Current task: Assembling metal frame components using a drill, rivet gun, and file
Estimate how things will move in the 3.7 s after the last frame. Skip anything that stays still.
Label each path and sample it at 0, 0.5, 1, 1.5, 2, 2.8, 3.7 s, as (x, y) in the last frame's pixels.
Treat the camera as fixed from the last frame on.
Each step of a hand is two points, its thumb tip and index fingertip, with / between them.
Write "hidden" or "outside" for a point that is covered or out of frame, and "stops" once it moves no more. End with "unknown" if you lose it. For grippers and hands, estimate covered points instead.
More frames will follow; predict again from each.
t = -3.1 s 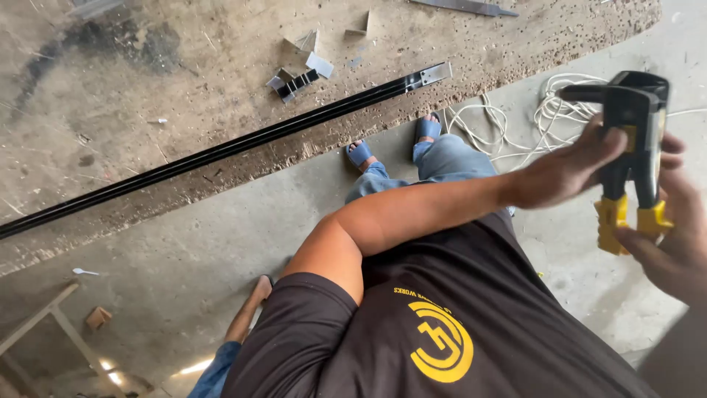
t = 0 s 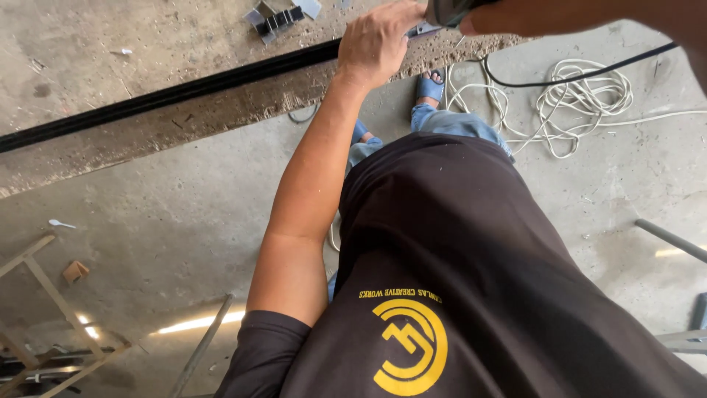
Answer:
blue-grey corded drill: hidden (483, 4) outside (468, 14) (466, 12) (475, 12) outside
left hand: (396, 33)/(435, 5) (400, 55)/(398, 34) (401, 56)/(395, 37) (399, 53)/(398, 35) stops

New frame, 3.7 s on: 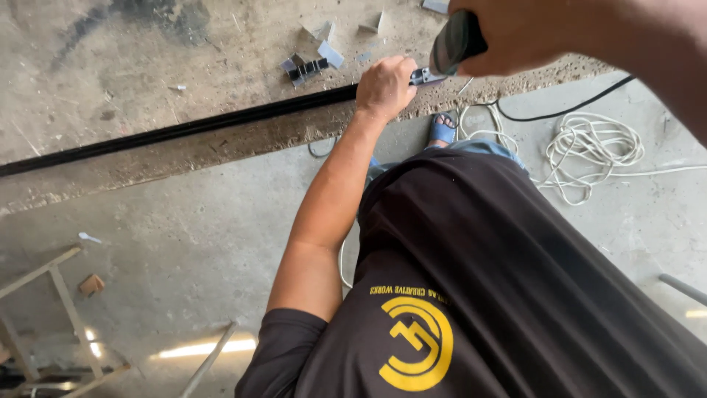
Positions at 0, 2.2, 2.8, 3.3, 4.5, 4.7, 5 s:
blue-grey corded drill: (462, 40) hidden outside stops
left hand: (409, 86)/(409, 74) (416, 63)/(431, 58) (413, 94)/(403, 73) (387, 85)/(368, 76) (385, 73)/(391, 70) (389, 63)/(394, 59) (354, 28)/(362, 31)

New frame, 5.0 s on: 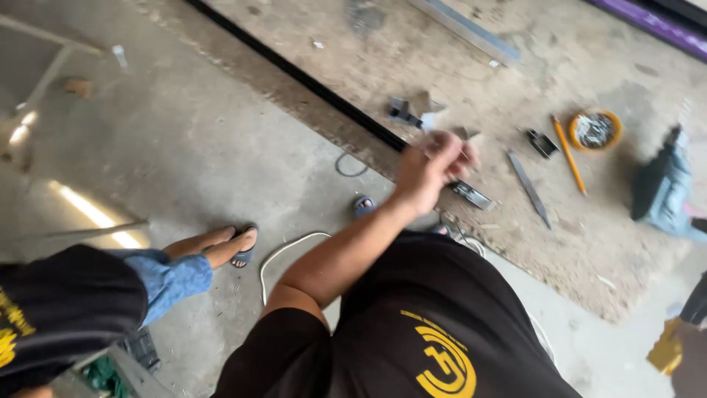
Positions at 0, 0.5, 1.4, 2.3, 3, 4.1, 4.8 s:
rivet gun with yellow handles: (622, 260) (605, 278) (533, 226) (422, 200) (522, 260) (462, 241) (468, 248)
silver blind rivet: hidden (483, 124) (481, 171) hidden hidden hidden hidden
left hand: (460, 139)/(462, 144) (465, 113)/(472, 119) (454, 168)/(456, 169) (391, 139)/(397, 122) (510, 206)/(536, 229) (475, 209)/(483, 237) (477, 220)/(482, 240)

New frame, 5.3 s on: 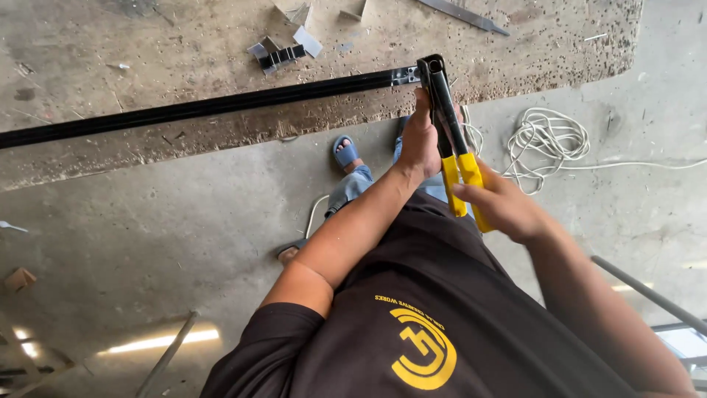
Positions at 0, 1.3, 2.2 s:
rivet gun with yellow handles: (451, 138) (447, 130) (530, 156)
left hand: (415, 87)/(457, 113) (421, 90)/(448, 110) (519, 133)/(550, 122)
right hand: (445, 189)/(452, 177) (447, 192)/(453, 185) (515, 213)/(524, 199)

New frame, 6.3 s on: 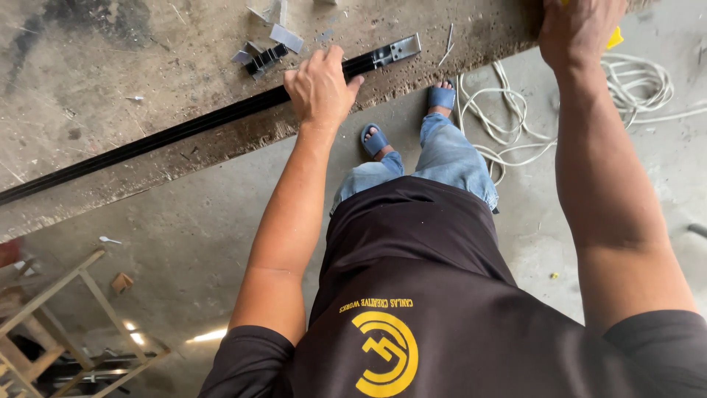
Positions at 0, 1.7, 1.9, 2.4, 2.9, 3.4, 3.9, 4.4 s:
long black aluminium rail: (204, 123) (216, 107) (224, 102) (235, 105) (246, 101) (242, 99) (227, 99) (229, 94)
short black profile offcut: hidden outside (464, 7) (472, 6) outside (442, 28) (434, 29) (432, 28)
left hand: (365, 80)/(338, 57) (367, 78)/(353, 44) (365, 69)/(365, 52) (358, 74)/(360, 56) (363, 67)/(365, 54) (394, 66)/(380, 34) (400, 59)/(382, 33) (389, 57)/(383, 38)

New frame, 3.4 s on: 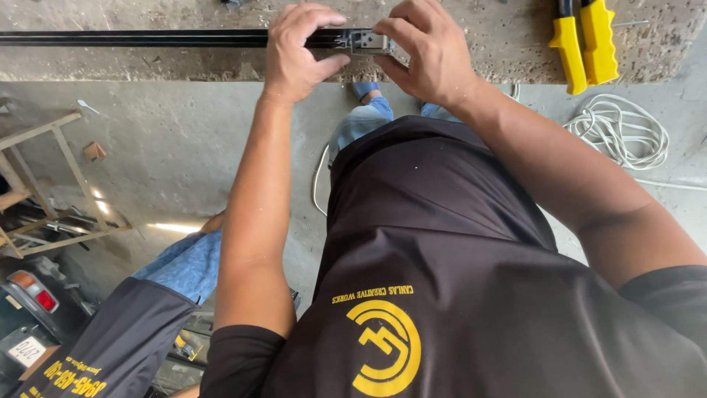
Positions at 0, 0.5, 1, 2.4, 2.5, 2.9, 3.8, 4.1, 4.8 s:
long black aluminium rail: (182, 39) (165, 34) (173, 27) (195, 23) (196, 24) (187, 24) (176, 20) (178, 19) (185, 19)
short black profile offcut: (395, 42) (394, 37) (393, 35) (407, 41) (407, 41) (406, 42) (405, 41) (406, 41) (443, 44)
left hand: (351, 57)/(340, 22) (358, 53)/(344, 20) (353, 44)/(347, 24) (348, 38)/(341, 30) (347, 39)/(341, 31) (349, 38)/(340, 27) (341, 36)/(336, 28) (340, 32)/(337, 25) (339, 29)/(338, 25)
right hand: (374, 51)/(380, 26) (380, 49)/(381, 21) (371, 41)/(380, 20) (394, 50)/(395, 22) (394, 47)/(395, 23) (400, 48)/(396, 24) (396, 43)/(393, 22) (395, 47)/(395, 24) (427, 37)/(426, 28)

